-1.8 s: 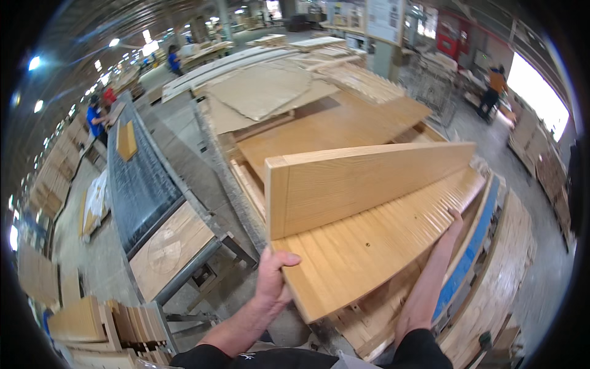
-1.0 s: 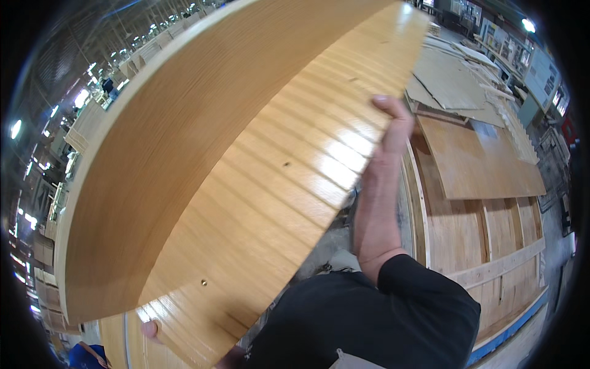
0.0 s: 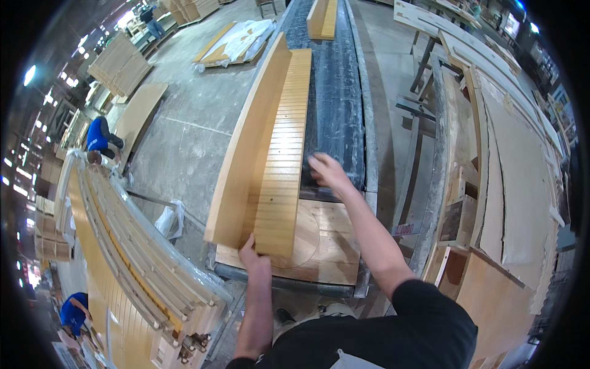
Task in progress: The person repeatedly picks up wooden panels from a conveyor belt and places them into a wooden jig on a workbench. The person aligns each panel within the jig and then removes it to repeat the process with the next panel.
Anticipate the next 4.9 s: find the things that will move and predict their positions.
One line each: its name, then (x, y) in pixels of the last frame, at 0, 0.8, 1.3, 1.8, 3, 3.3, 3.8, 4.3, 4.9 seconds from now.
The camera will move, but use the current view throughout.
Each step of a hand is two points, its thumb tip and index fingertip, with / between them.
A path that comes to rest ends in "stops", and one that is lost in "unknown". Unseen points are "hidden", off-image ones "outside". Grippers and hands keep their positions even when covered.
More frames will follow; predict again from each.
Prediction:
L-shaped wooden panel assembly: (267, 148) (257, 122) stops
left hand: (251, 233)/(252, 228) (294, 325)/(294, 315) outside outside outside outside outside outside outside
right hand: (312, 158)/(313, 159) (287, 303)/(276, 296) outside/(185, 363) outside/(207, 362) (229, 367)/(227, 366) outside outside outside outside

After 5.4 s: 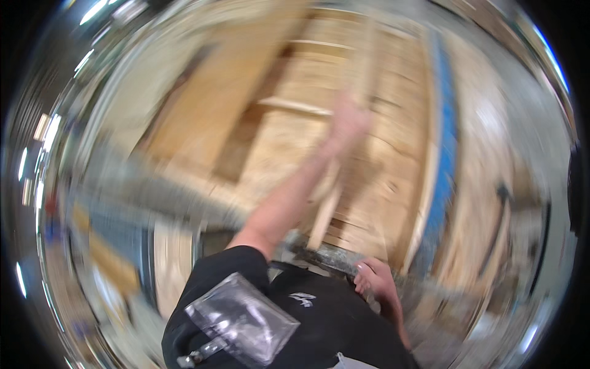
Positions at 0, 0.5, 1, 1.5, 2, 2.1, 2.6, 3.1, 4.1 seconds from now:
smooth wooden panel: (348, 138) (372, 144) stops
grooved wooden panel: outside outside outside outside (102, 352) (97, 352) hidden hidden outside
left hand: (374, 112)/(365, 98) outside outside outside unknown
right hand: (361, 264)/(356, 268) (221, 314)/(223, 310) (135, 342)/(140, 337) outside outside/(116, 350) outside outside outside/(502, 360) outside/(499, 340)

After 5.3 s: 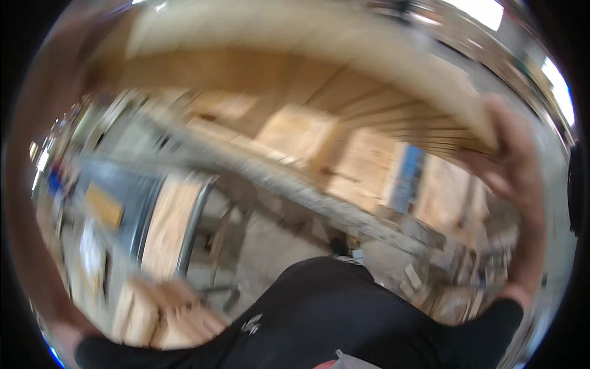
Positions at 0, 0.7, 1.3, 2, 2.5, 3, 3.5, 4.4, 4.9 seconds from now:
grooved wooden panel: (304, 74) (368, 142) (408, 137) (387, 108) (382, 130) (371, 144) (367, 146) (373, 119) (362, 149)
left hand: (127, 99)/(144, 55) (269, 193)/(241, 185) (329, 216)/(338, 207) (348, 172)/(349, 164) (338, 191)/(335, 191) (340, 183)/(337, 186) (338, 180)/(335, 183) (334, 186)/(332, 184) (339, 179)/(342, 187)
right hand: (462, 152)/(463, 97) (421, 93)/(430, 72) (429, 120)/(434, 104) (400, 103)/(400, 97) (387, 117)/(391, 121) (386, 117)/(390, 121) (385, 115)/(392, 121) (379, 114)/(392, 123) (433, 182)/(443, 176)

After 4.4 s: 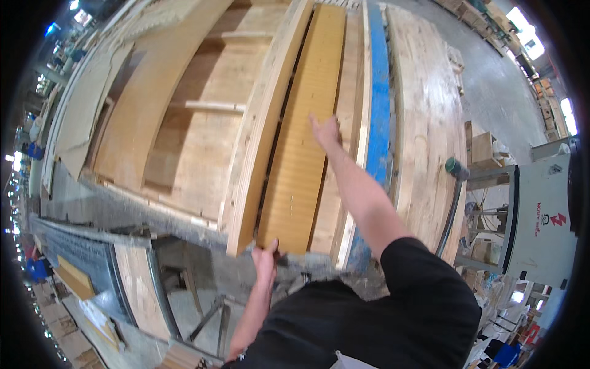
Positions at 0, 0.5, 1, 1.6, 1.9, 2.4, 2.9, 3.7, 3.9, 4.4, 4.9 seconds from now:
grooved wooden panel: (304, 129) (297, 186) (298, 183) (298, 184) (299, 173) (303, 146) (305, 144) (304, 151) (299, 157) stops
left hand: (276, 239)/(273, 233) (278, 233)/(286, 234) (281, 231)/(288, 232) (281, 227)/(288, 229) (278, 228)/(283, 235) (282, 226)/(287, 231) (282, 227)/(285, 230) (275, 231)/(278, 236) stops
right hand: (312, 117)/(333, 119) (398, 218)/(411, 207) (399, 231)/(411, 222) (399, 233)/(411, 224) (401, 229)/(411, 218) (412, 222)/(421, 212) (415, 227)/(422, 216) (411, 235)/(417, 224) stops

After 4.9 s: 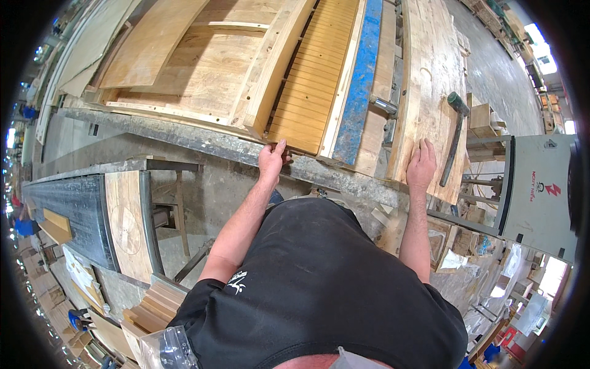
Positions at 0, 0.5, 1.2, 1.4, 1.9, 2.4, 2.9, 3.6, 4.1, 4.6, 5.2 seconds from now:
smooth wooden panel: (278, 65) (278, 65) (278, 65) (278, 65) (278, 65) (278, 65) (278, 65) (278, 65) (278, 65) (278, 65) outside
grooved wooden panel: (313, 74) (312, 74) (311, 74) (314, 56) (315, 51) (322, 51) (326, 58) (319, 55) (309, 53) (314, 49) (283, 42)
green-headed mallet: (456, 129) (456, 129) (456, 129) (456, 129) (457, 128) (429, 55) outside (452, 29) (447, 132) stops
left hand: (283, 140)/(285, 147) (281, 140)/(285, 147) (284, 144)/(286, 146) (283, 144)/(284, 146) (281, 137)/(285, 143) (285, 143)/(288, 147) (288, 148)/(284, 156) (284, 142)/(284, 144) (278, 131)/(282, 130) (280, 124)/(285, 123) (235, 88)/(237, 85)
right hand: (419, 151)/(424, 141) (419, 150)/(423, 141) (418, 151)/(423, 142) (417, 151)/(422, 141) (446, 161)/(453, 160) (421, 73)/(425, 81) outside (449, 65)/(451, 78) (437, 170)/(444, 175) (430, 164)/(446, 166) outside

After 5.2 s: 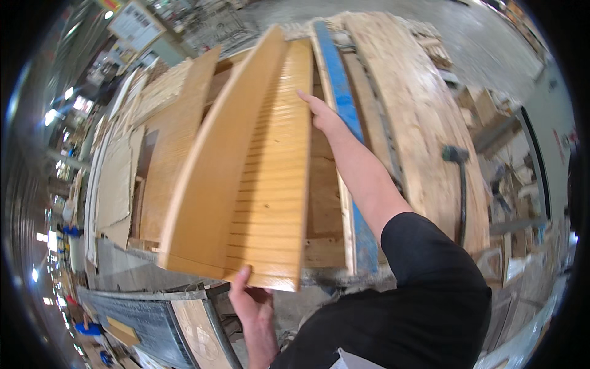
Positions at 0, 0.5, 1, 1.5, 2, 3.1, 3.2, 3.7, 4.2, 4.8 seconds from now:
smooth wooden panel: (221, 157) (198, 177) (146, 354) outside outside (146, 335) stops
grooved wooden panel: (275, 171) (243, 191) (209, 347) outside outside (143, 329) stops
left hand: (246, 270)/(248, 259) (203, 298)/(204, 275) outside outside outside (206, 336)/(206, 335) (232, 341)/(234, 342) (356, 362)/(362, 362) (396, 342)/(400, 339) (352, 360)/(356, 357)
right hand: (298, 93)/(295, 100) (267, 108)/(268, 102) (157, 244)/(151, 232) outside (158, 350)/(159, 350) (192, 334)/(194, 334) (204, 348)/(207, 349) outside outside outside

